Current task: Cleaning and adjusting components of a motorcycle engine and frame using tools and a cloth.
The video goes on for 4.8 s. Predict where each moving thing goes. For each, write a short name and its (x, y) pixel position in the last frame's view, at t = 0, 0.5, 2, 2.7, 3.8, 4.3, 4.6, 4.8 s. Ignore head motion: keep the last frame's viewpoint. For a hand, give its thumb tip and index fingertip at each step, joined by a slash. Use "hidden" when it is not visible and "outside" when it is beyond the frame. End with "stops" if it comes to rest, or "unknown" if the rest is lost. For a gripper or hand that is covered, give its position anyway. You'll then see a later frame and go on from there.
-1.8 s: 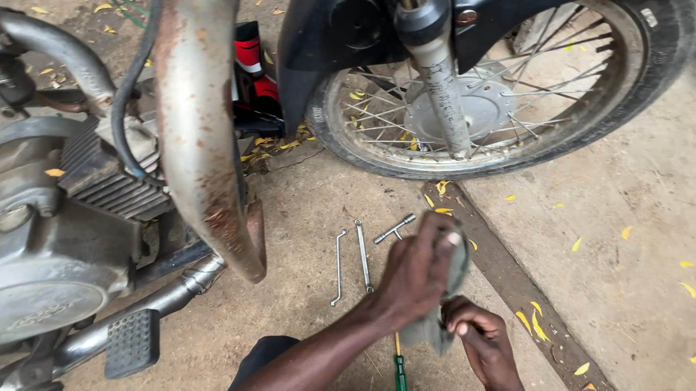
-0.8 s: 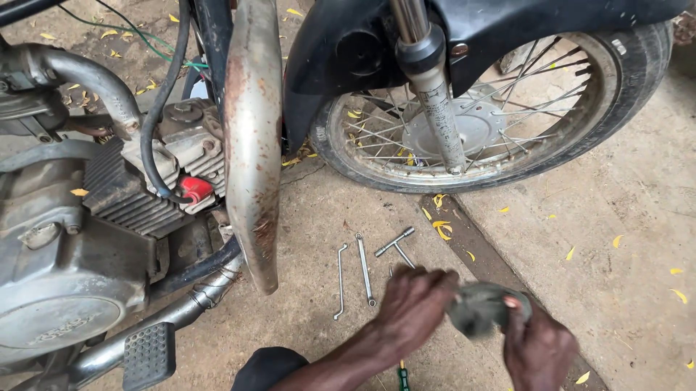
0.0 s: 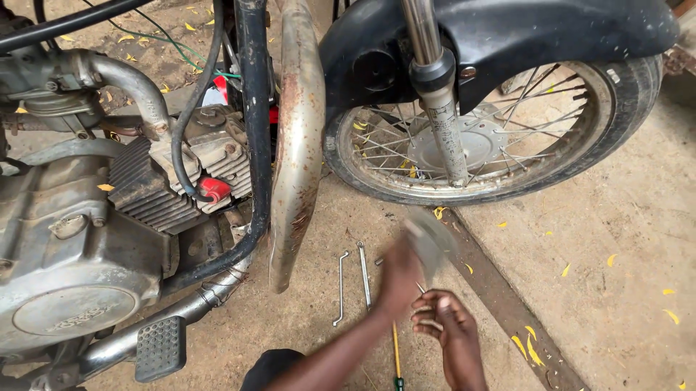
grey-green cloth: (428, 239) (362, 48) (461, 22) (465, 169) (475, 305) (445, 272) (459, 286) (475, 303)
left hand: (415, 237)/(426, 239) (394, 95)/(401, 56) (444, 52)/(447, 30) (441, 187)/(483, 157) (476, 347)/(478, 339) unknown
right hand: (441, 297)/(422, 299) (400, 312)/(388, 316) (395, 309)/(383, 314) (400, 311)/(390, 313) (467, 315)/(458, 306) (480, 309)/(463, 288) unknown

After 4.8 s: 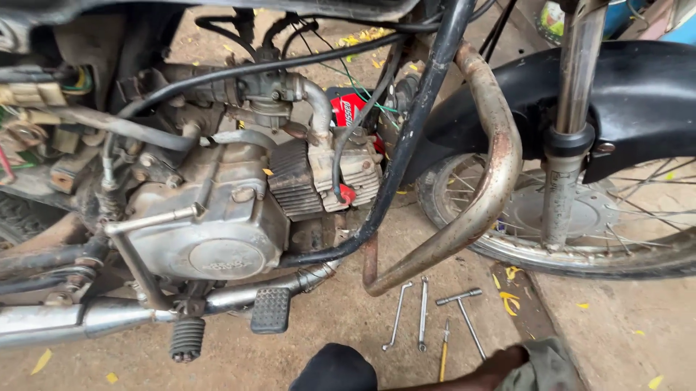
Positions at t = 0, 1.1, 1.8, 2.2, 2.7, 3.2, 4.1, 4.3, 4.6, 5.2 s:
grey-green cloth: (542, 367) (518, 256) (492, 262) (512, 281) (496, 247) (499, 246) (510, 254) (520, 267) (511, 294) (494, 242)
yellow screwdriver with green handle: (443, 361) (471, 366) (487, 315) (510, 327) (589, 335) (534, 331) outside (661, 275) (552, 340) (489, 367)
left hand: outside/(527, 376) (490, 236)/(512, 230) (486, 230)/(500, 239) (506, 241)/(512, 265) (479, 234)/(509, 233) (496, 247)/(510, 260) (506, 251)/(508, 278) (513, 254)/(515, 274) (518, 260)/(529, 269) (490, 240)/(498, 238)

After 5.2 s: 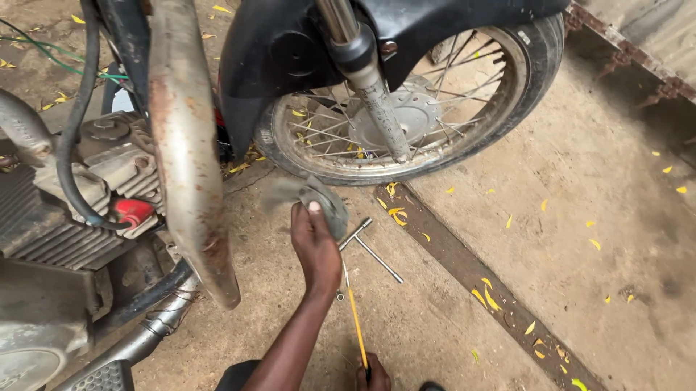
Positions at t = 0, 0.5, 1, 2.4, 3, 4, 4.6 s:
grey-green cloth: (318, 206) (422, 290) (423, 286) (342, 127) (351, 280) (411, 287) (383, 302)
yellow screwdriver with green handle: (357, 324) (295, 363) stops
left hand: (311, 208)/(322, 201) (437, 297)/(432, 287) (440, 323)/(442, 293) (215, 278)/(150, 272) (382, 283)/(355, 201) (461, 363)/(454, 293) (396, 262)/(390, 261)
right hand: (364, 364)/(360, 358) (379, 308)/(388, 293) (396, 279)/(405, 270) (356, 93)/(366, 85) (384, 256)/(387, 249) (432, 320)/(402, 270) (393, 327)/(386, 312)

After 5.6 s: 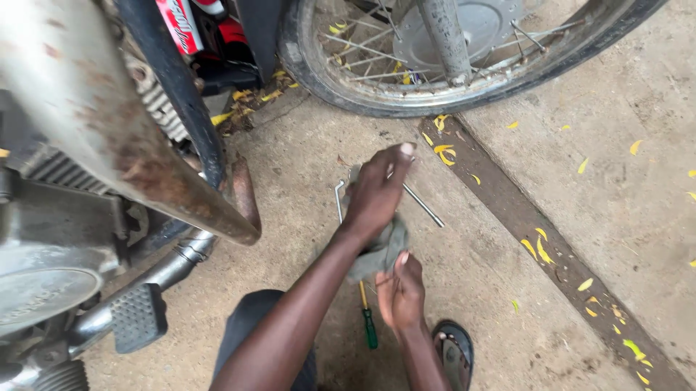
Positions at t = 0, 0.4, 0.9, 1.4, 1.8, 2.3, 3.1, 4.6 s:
grey-green cloth: (381, 248) (462, 203) (437, 200) (400, 214) (337, 148) (346, 124) (351, 133) (336, 173)
yellow screwdriver with green handle: (363, 293) (363, 293) (363, 293) (363, 293) (357, 263) (360, 268) (437, 189) hidden
left hand: (411, 159)/(412, 153) (455, 204)/(453, 185) (456, 204)/(442, 172) (419, 179)/(413, 182) (309, 110)/(330, 110) (324, 105)/(337, 93) (331, 98)/(335, 89) outside
right hand: (406, 258)/(394, 252) (434, 244)/(420, 215) (443, 235)/(431, 203) (427, 234)/(409, 225) (358, 277)/(358, 267) (361, 298)/(372, 279) (410, 245)/(414, 228) (452, 245)/(459, 225)

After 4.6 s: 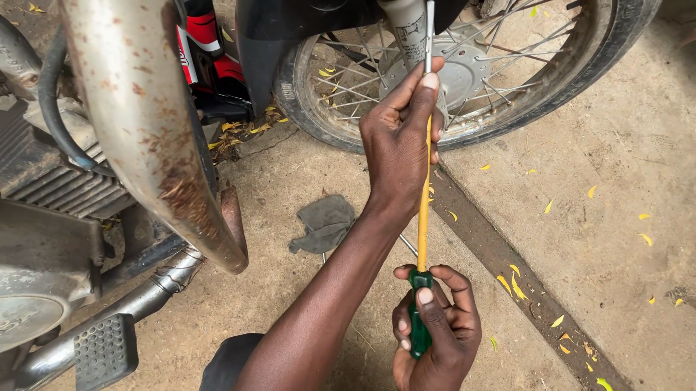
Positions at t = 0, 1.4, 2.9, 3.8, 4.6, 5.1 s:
yellow screwdriver with green handle: (423, 201) (435, 156) (462, 180) (542, 202) (580, 329) (450, 249)
left hand: (433, 85)/(441, 59) (439, 53)/(443, 25) outside outside (412, 9)/outside (400, 222)/(399, 211)
right hand: (426, 288)/(433, 270) (446, 257)/(457, 242) (475, 306)/(456, 255) (554, 295)/(560, 256) outside/(534, 368) (438, 298)/(435, 287)

